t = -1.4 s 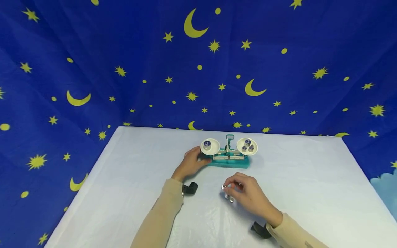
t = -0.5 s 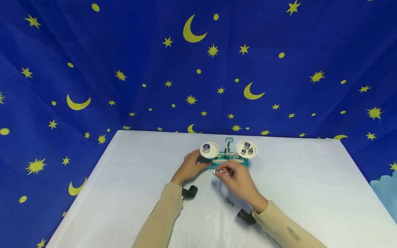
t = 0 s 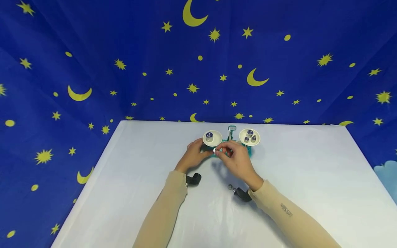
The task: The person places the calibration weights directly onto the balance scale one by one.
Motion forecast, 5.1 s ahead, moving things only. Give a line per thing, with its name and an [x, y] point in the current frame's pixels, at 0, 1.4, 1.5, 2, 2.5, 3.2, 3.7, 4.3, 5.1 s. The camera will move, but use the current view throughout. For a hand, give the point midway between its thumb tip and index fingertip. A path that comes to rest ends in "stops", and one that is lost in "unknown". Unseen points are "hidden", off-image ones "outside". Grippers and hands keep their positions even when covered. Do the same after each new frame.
medium silver calibration weight: [215, 150] [210, 142] stops
right hand: [214, 152] [209, 142] [209, 143] [209, 143] [214, 145] [222, 160] [226, 172] [229, 186] [228, 193]

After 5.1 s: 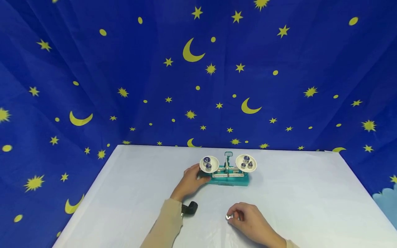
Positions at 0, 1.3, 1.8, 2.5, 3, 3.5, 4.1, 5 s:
small silver calibration weight: [228, 217] [226, 210] [224, 200] [220, 185] [215, 174] [213, 169] [213, 166] [213, 164]
right hand: [225, 219] [226, 210] [224, 200] [220, 186] [216, 174] [213, 167] [212, 164] [212, 162]

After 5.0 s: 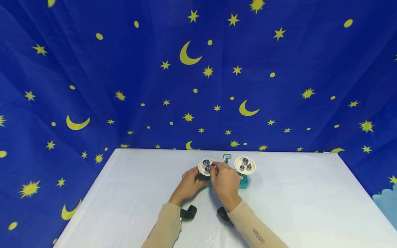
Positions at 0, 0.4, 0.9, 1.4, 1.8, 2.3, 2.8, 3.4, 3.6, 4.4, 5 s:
small silver calibration weight: [232, 224] [232, 224] [232, 224] [232, 224] [232, 224] [232, 224] [232, 224] [232, 225] [232, 225] [231, 225] [230, 216]
right hand: [211, 165] [212, 165] [219, 174] [226, 189] [227, 199] [230, 211] [234, 221] [230, 227] [230, 228] [229, 226] [230, 216]

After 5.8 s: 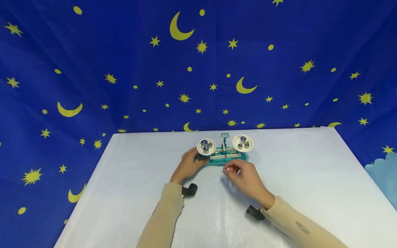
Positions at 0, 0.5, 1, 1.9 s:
small silver calibration weight: [223, 169] [218, 161] [214, 156] [210, 151]
right hand: [222, 170] [217, 162] [213, 156] [210, 149]

